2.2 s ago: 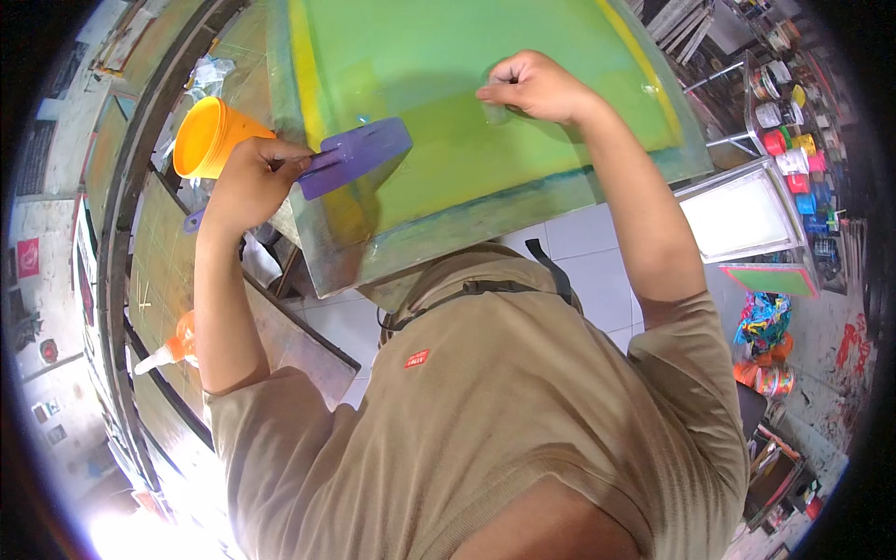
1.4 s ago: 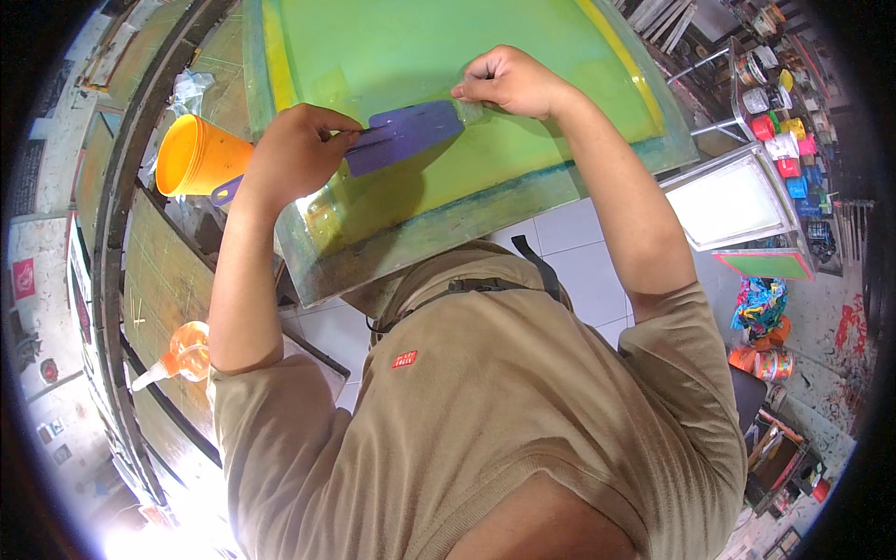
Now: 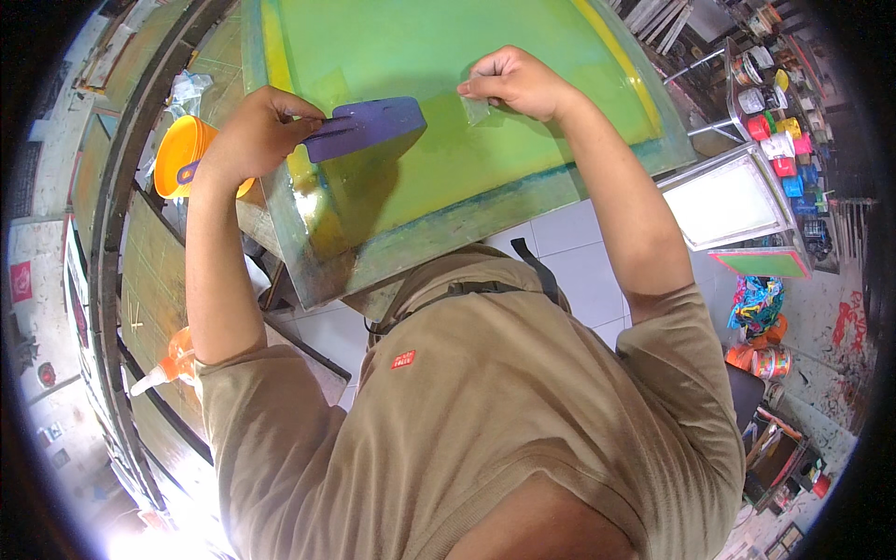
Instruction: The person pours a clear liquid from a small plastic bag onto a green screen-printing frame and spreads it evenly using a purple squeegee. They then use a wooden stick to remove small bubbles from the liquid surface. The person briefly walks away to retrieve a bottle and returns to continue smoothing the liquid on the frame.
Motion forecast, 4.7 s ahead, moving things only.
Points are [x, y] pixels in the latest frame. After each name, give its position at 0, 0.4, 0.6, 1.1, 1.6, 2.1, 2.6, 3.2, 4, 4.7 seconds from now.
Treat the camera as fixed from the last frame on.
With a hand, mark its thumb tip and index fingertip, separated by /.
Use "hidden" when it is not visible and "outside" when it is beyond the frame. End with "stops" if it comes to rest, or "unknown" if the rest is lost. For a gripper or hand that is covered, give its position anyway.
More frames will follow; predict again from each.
purple plastic spatula squeegee: [353, 129] [394, 116] [386, 116] [391, 124] [394, 121] [362, 133] [405, 121] [408, 119] [283, 193] [386, 137]
left hand: [314, 123]/[319, 118] [354, 103]/[360, 99] [344, 104]/[351, 98] [351, 113]/[357, 104] [350, 112]/[358, 104] [318, 132]/[323, 123] [363, 115]/[369, 107] [367, 109]/[372, 100] [241, 208]/[249, 195] [343, 136]/[347, 127]
right hand: [457, 91]/[473, 102] [458, 88]/[482, 101] [462, 91]/[473, 102] [463, 89]/[471, 99] [467, 86]/[471, 95] [465, 82]/[475, 95] [467, 82]/[480, 95] [467, 79]/[485, 93] [474, 77]/[480, 89] [474, 75]/[480, 87]

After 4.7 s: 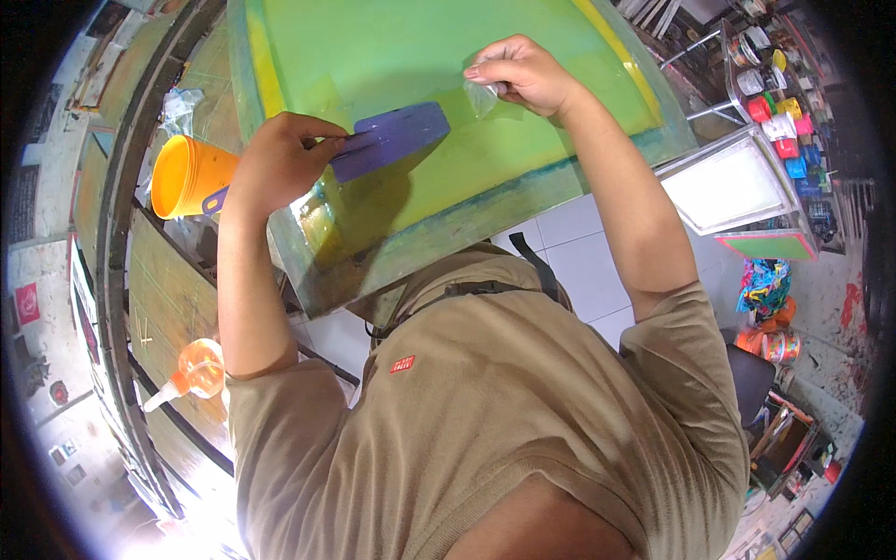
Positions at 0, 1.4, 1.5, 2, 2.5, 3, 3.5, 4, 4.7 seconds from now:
purple plastic spatula squeegee: [378, 143] [414, 133] [389, 120] [418, 130] [382, 134] [128, 226] [143, 208] [367, 151] [412, 135]
clear plastic film strip: [482, 97] [489, 92] [488, 92] [489, 88] [494, 83] [505, 82] [508, 82] [502, 87] [501, 86]
left hand: [335, 145]/[339, 135] [367, 134]/[370, 125] [346, 125]/[348, 115] [376, 133]/[378, 123] [331, 148]/[334, 136] [101, 253]/[104, 245] [114, 234]/[118, 227] [307, 171]/[313, 160] [364, 139]/[370, 132]
right hand: [464, 73]/[471, 85] [474, 64]/[480, 74] [475, 64]/[485, 74] [480, 62]/[471, 69] [483, 58]/[484, 66] [501, 58]/[500, 66] [507, 59]/[505, 64] [496, 64]/[499, 75] [490, 62]/[509, 77]

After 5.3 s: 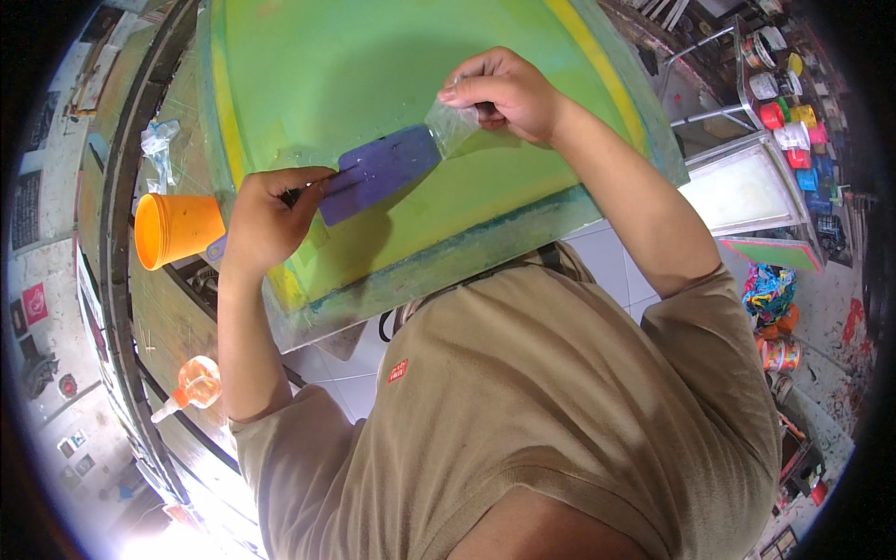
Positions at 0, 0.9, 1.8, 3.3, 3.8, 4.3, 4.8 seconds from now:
purple plastic spatula squeegee: [370, 175] [373, 181] [370, 174] [268, 251] [330, 205] [375, 182] [370, 177]
clear plastic film strip: [452, 123] [454, 123] [456, 121] [474, 117] stops
left hand: [319, 186]/[326, 174] [324, 190]/[328, 182] [324, 185]/[329, 175] [235, 273]/[239, 263] [286, 223]/[291, 211] [326, 192]/[332, 178] [320, 191]/[325, 179]
right hand: [443, 101]/[439, 109] [447, 95]/[443, 105] [448, 94]/[439, 103] [492, 101]/[512, 109] [486, 98]/[508, 107] [481, 96]/[500, 108] [479, 88]/[497, 102]

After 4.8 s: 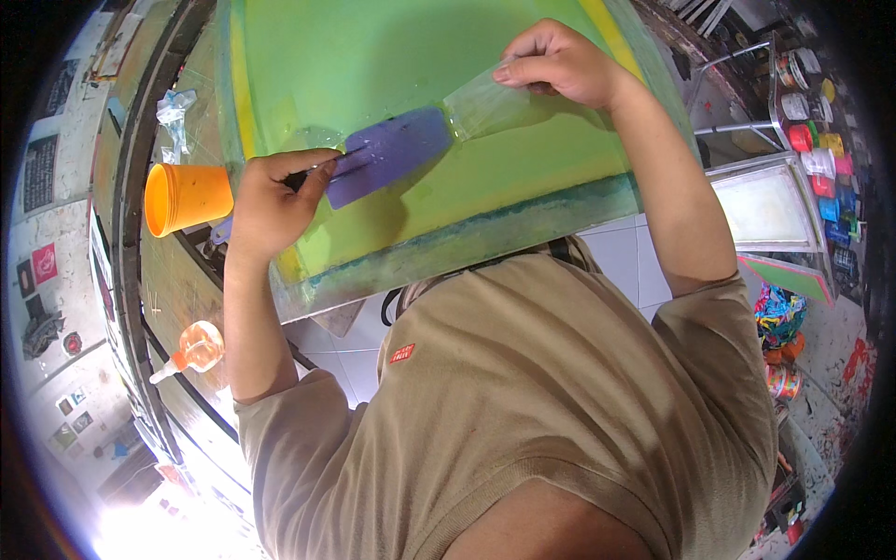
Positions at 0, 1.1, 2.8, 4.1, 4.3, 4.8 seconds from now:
purple plastic spatula squeegee: [378, 158] [327, 176] [337, 178] [382, 154] [372, 156] [373, 154]
clear plastic film strip: [484, 105] [488, 102] [495, 101] [496, 94] stops
left hand: [326, 169]/[332, 157] [279, 193]/[284, 183] [290, 195]/[295, 184] [333, 169]/[337, 156] [322, 169]/[326, 157] [321, 173]/[326, 161]
right hand: [495, 75]/[512, 91] [504, 69]/[514, 85] [514, 67]/[526, 82] [521, 55]/[524, 69] stops

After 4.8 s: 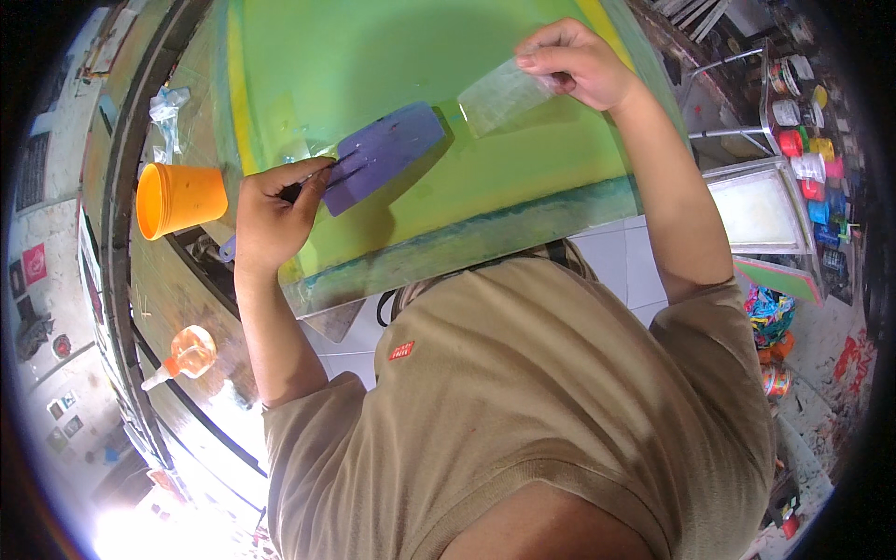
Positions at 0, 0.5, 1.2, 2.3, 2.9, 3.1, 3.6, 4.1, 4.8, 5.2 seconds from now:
purple plastic spatula squeegee: [372, 158] [152, 229] [114, 245] [376, 158] [383, 155] [382, 145] [381, 136] stops
clear plastic film strip: [500, 97] [521, 97] [514, 98] [498, 98] [499, 100] [496, 99] [501, 100] [500, 97] [505, 96] [508, 96]
left hand: [320, 176]/[325, 164] [131, 271]/[132, 256] [96, 279]/[103, 268] [328, 176]/[333, 163] [329, 167]/[337, 153] [329, 157]/[337, 145] [329, 130]/[333, 121] [327, 140]/[333, 131] [330, 137]/[334, 127] [326, 143]/[329, 134]
right hand: [524, 57]/[528, 71] [548, 75]/[579, 86] [540, 75]/[568, 86] [524, 74]/[534, 89] [524, 74]/[533, 90] [525, 72]/[536, 87] [527, 76]/[538, 89] [525, 70]/[539, 89] [536, 71]/[542, 85] [537, 68]/[542, 83]

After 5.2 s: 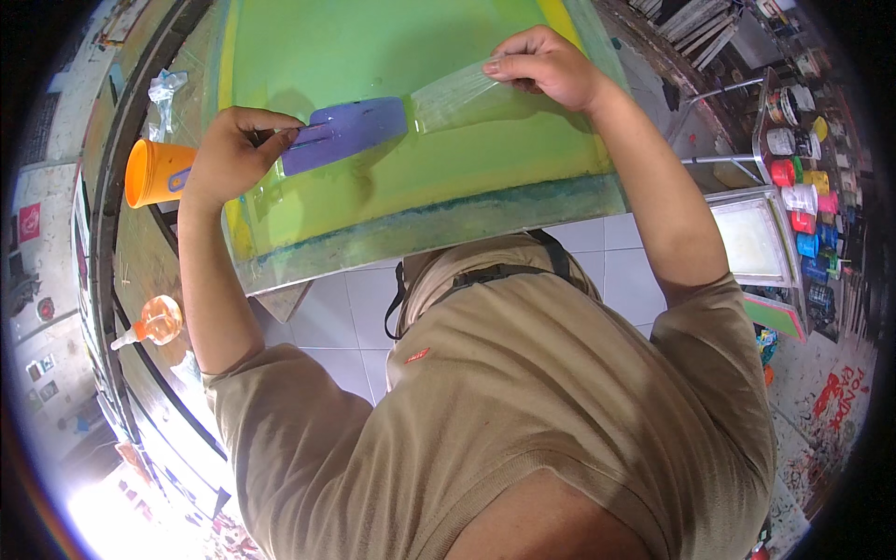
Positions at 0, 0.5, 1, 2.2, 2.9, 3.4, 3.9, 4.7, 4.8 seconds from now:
purple plastic spatula squeegee: [333, 134] [339, 135] [327, 134] [350, 147] [221, 225] [288, 194] [360, 160] [358, 148] [357, 152]
left hand: [288, 134]/[293, 126] [295, 133]/[302, 127] [280, 136]/[288, 126] [301, 156]/[309, 143] [191, 246]/[196, 239] [249, 209]/[253, 199] [313, 168]/[316, 161] [311, 153]/[316, 145] [312, 156]/[317, 147]
right hand: [485, 70]/[492, 85] [484, 68]/[493, 84] [487, 67]/[506, 87] [498, 65]/[497, 76] [506, 60]/[529, 79] [503, 61]/[515, 78] [500, 59]/[514, 80] [510, 60]/[508, 73] [511, 61]/[506, 71]

